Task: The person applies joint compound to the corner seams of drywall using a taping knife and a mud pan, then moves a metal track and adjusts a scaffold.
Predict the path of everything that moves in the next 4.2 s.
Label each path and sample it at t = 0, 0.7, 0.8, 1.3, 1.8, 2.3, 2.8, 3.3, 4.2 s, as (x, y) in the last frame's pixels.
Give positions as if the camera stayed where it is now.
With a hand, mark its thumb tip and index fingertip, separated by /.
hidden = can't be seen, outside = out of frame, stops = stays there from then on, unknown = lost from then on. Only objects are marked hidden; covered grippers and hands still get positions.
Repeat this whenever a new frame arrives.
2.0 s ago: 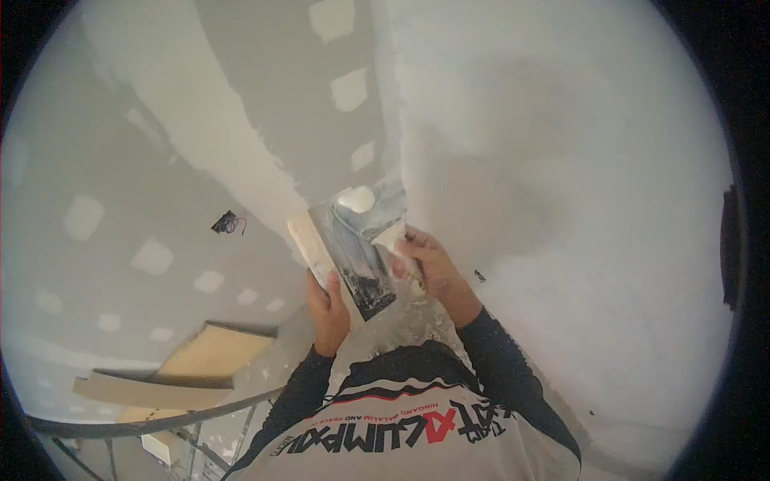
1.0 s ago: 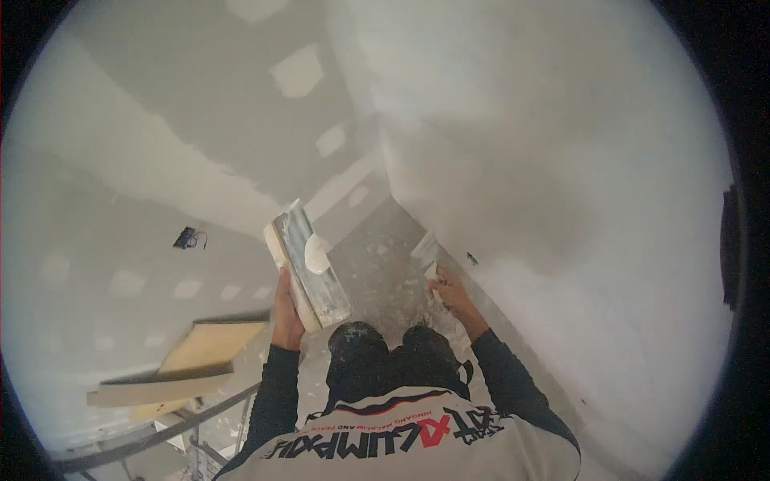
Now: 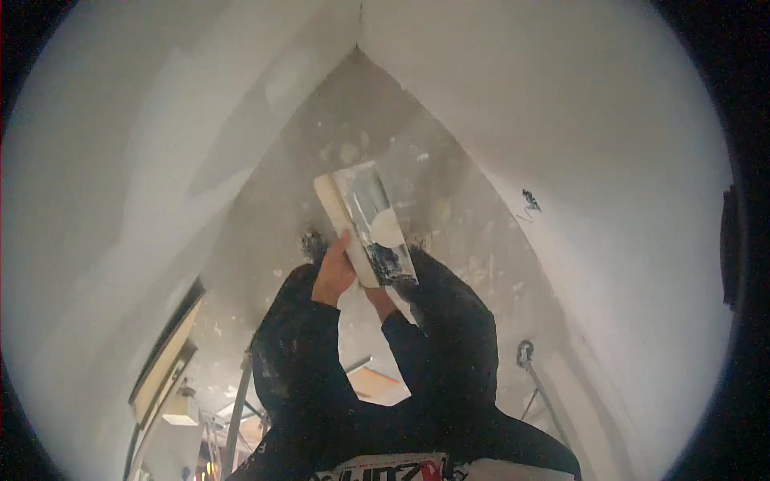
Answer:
wide taping blade with wooden grip: (366, 226) (378, 307) (353, 281) (370, 129) (386, 117) (382, 146) (353, 175) (360, 168) (360, 153)
putty knife with white handle: hidden hidden hidden (457, 166) (437, 156) (453, 150) (430, 64) (435, 49) (428, 176)
left hand: (342, 227)/(359, 222) (352, 310)/(366, 297) (325, 285)/(343, 272) (350, 117)/(354, 114) (373, 118)/(373, 109) (361, 145)/(363, 132) (331, 174)/(345, 159) (337, 170)/(350, 157) (344, 169)/(341, 149)
right hand: (376, 273)/(374, 264) (417, 307)/(428, 292) (406, 341)/(419, 325) (470, 184)/(465, 167) (453, 172)/(441, 159) (472, 170)/(455, 155) (414, 79)/(430, 64) (423, 66)/(436, 51) (449, 192)/(433, 177)

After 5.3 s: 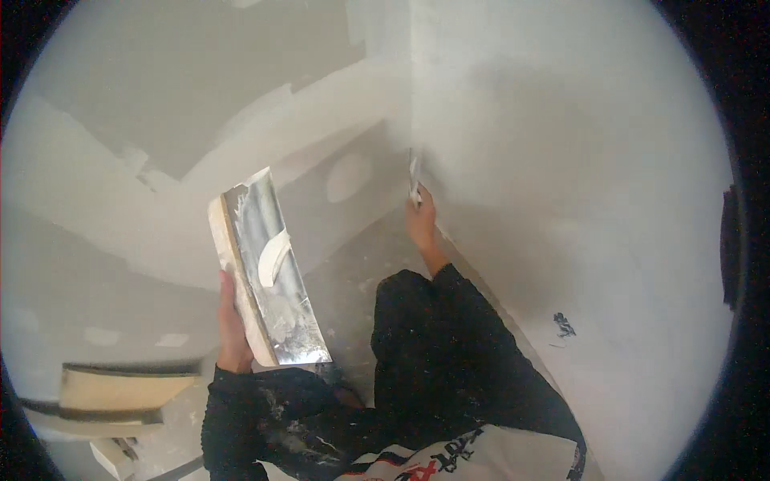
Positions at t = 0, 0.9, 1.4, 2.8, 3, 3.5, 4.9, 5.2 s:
wide taping blade with wooden grip: (265, 272) (270, 274) (270, 278) (276, 288) (259, 296) (251, 305) (252, 299) (250, 306)
putty knife with white handle: (415, 176) (416, 190) (422, 167) (342, 279) (390, 204) (390, 141) (412, 230) (398, 198)
left hand: (222, 270)/(257, 257) (224, 274)/(256, 260) (224, 280)/(253, 266) (232, 285)/(272, 273) (213, 292)/(261, 279) (211, 291)/(247, 291) (204, 282)/(250, 277) (205, 295)/(243, 287)
right hand: (410, 197)/(418, 181) (412, 201)/(415, 188) (425, 182)/(428, 168) (399, 307)/(368, 301) (430, 245)/(409, 215) (406, 163)/(395, 138) (414, 234)/(408, 229) (401, 203)/(403, 199)

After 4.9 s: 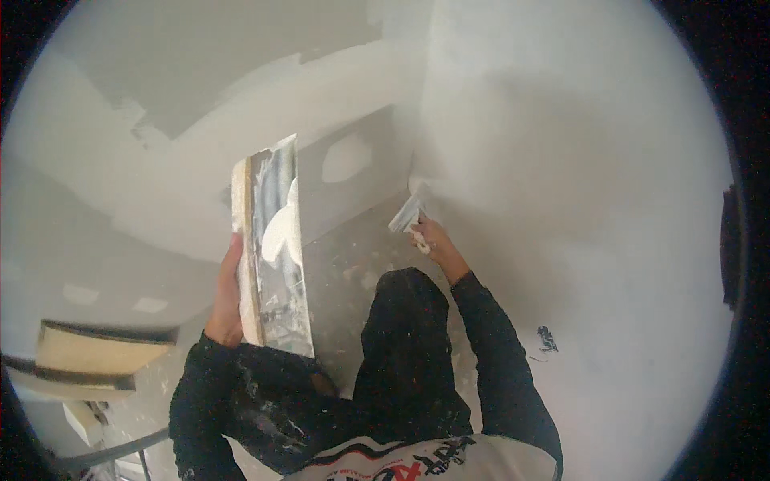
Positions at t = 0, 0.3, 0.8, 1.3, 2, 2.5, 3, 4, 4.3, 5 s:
wide taping blade with wooden grip: (272, 248) (265, 255) (273, 248) (279, 244) (276, 239) (278, 240) (290, 259) (299, 262) (317, 264) (312, 274)
putty knife with white handle: (410, 220) (404, 189) (421, 163) (420, 194) (408, 124) (372, 321) (343, 307) (429, 246) (358, 251) (421, 303)
left hand: (236, 227)/(272, 229) (230, 239)/(261, 239) (233, 232)/(264, 229) (240, 229)/(271, 227) (240, 231)/(271, 226) (238, 236)/(257, 224) (263, 268)/(272, 248) (271, 249)/(288, 247) (283, 247)/(310, 248) (303, 239)/(299, 244)
right hand: (412, 223)/(407, 218) (405, 194)/(408, 192) (422, 160)/(421, 160) (421, 202)/(427, 196) (419, 137)/(429, 126) (396, 345)/(384, 317) (372, 327)/(357, 308) (433, 297)/(422, 271) (404, 288)/(368, 268) (452, 306)/(438, 292)

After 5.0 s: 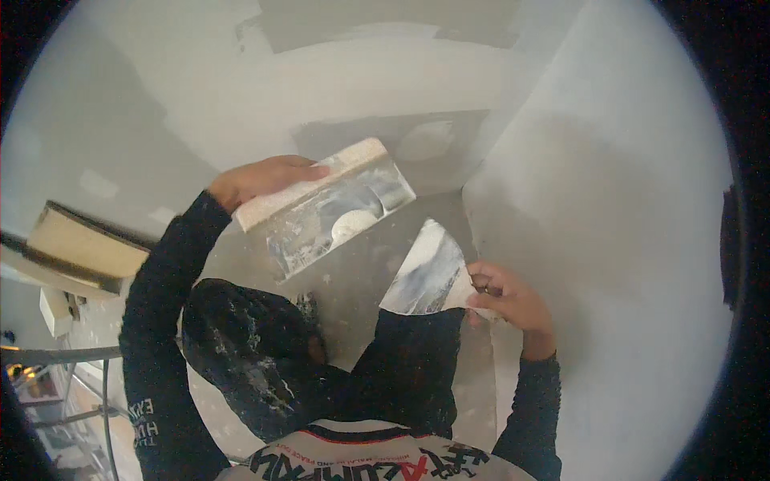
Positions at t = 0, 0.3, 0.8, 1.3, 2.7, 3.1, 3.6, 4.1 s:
wide taping blade with wooden grip: (327, 208) (328, 214) (344, 214) (244, 210) (285, 230) (278, 226) (266, 233) (268, 235)
putty knife with white handle: (438, 279) (420, 274) (372, 282) (445, 218) (473, 151) (472, 180) (455, 191) (461, 195)
left hand: (330, 164)/(323, 175) (355, 174)/(339, 186) (370, 183)/(339, 196) (242, 169)/(244, 179) (263, 193)/(270, 200) (261, 187)/(265, 191) (246, 195)/(249, 198) (246, 197)/(248, 200)
right hand: (472, 293)/(460, 274) (459, 282)/(439, 267) (415, 287)/(388, 270) (459, 238)/(455, 227) (479, 142)/(479, 142) (476, 196)/(479, 199) (455, 203)/(459, 206) (458, 205)/(465, 203)

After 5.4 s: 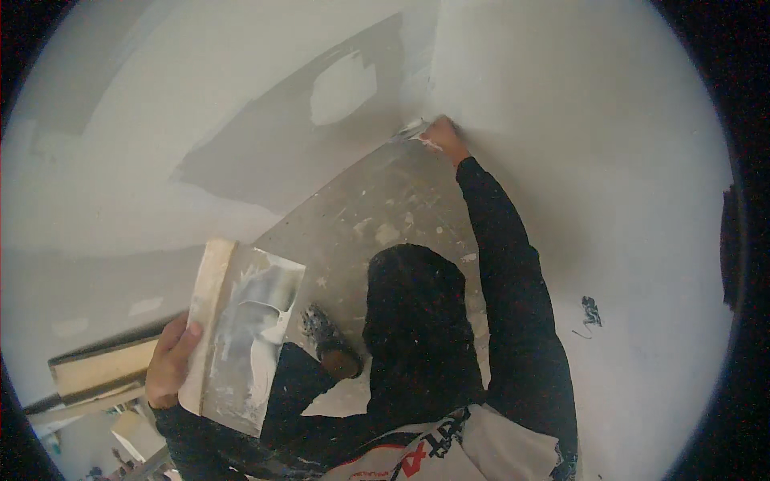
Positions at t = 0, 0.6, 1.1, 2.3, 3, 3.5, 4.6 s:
wide taping blade with wooden grip: (242, 337) (248, 330) (249, 330) (250, 308) (223, 320) (202, 321) (213, 317)
putty knife with white handle: (415, 131) (438, 125) (418, 122) (468, 223) (386, 237) (462, 205) (474, 259)
left hand: (194, 321)/(203, 309) (200, 314)/(211, 300) (203, 315)/(215, 300) (206, 295)/(252, 285) (160, 306)/(213, 278) (137, 307)/(185, 282) (147, 317)/(189, 277)
right hand: (420, 132)/(425, 132) (452, 132)/(454, 122) (437, 119)/(439, 112) (528, 328)/(574, 295) (418, 266)/(393, 225) (464, 245)/(481, 205) (476, 315)/(469, 272)

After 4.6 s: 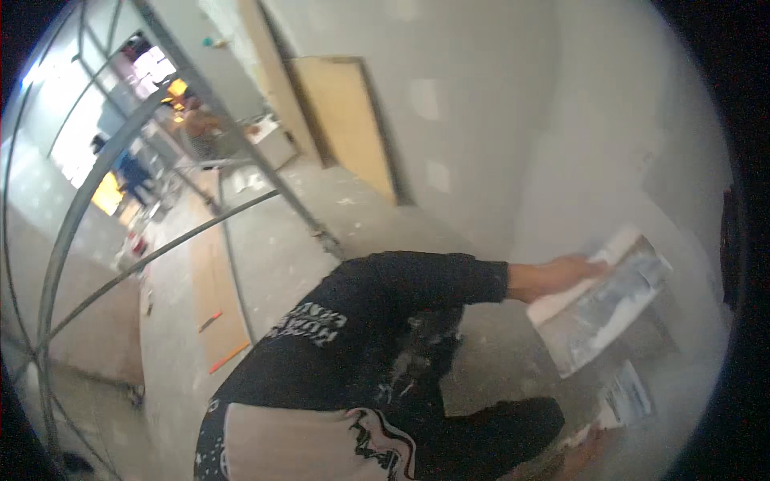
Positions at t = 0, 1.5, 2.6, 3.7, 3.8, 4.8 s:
wide taping blade with wooden grip: (600, 301) (576, 309) (602, 321) (458, 286) (450, 288) (506, 330)
putty knife with white handle: (618, 404) (602, 366) (563, 365) (572, 383) (569, 382) (602, 369)
left hand: (598, 263)/(598, 276) (581, 278)/(578, 291) (580, 315)/(588, 295) (443, 280)/(453, 260) (436, 280)/(447, 258) (487, 328)/(494, 310)
right hand: (598, 425)/(602, 413) (579, 407)/(603, 387) (551, 395)/(555, 379) (568, 393)/(564, 388) (569, 392)/(565, 388) (601, 376)/(608, 374)

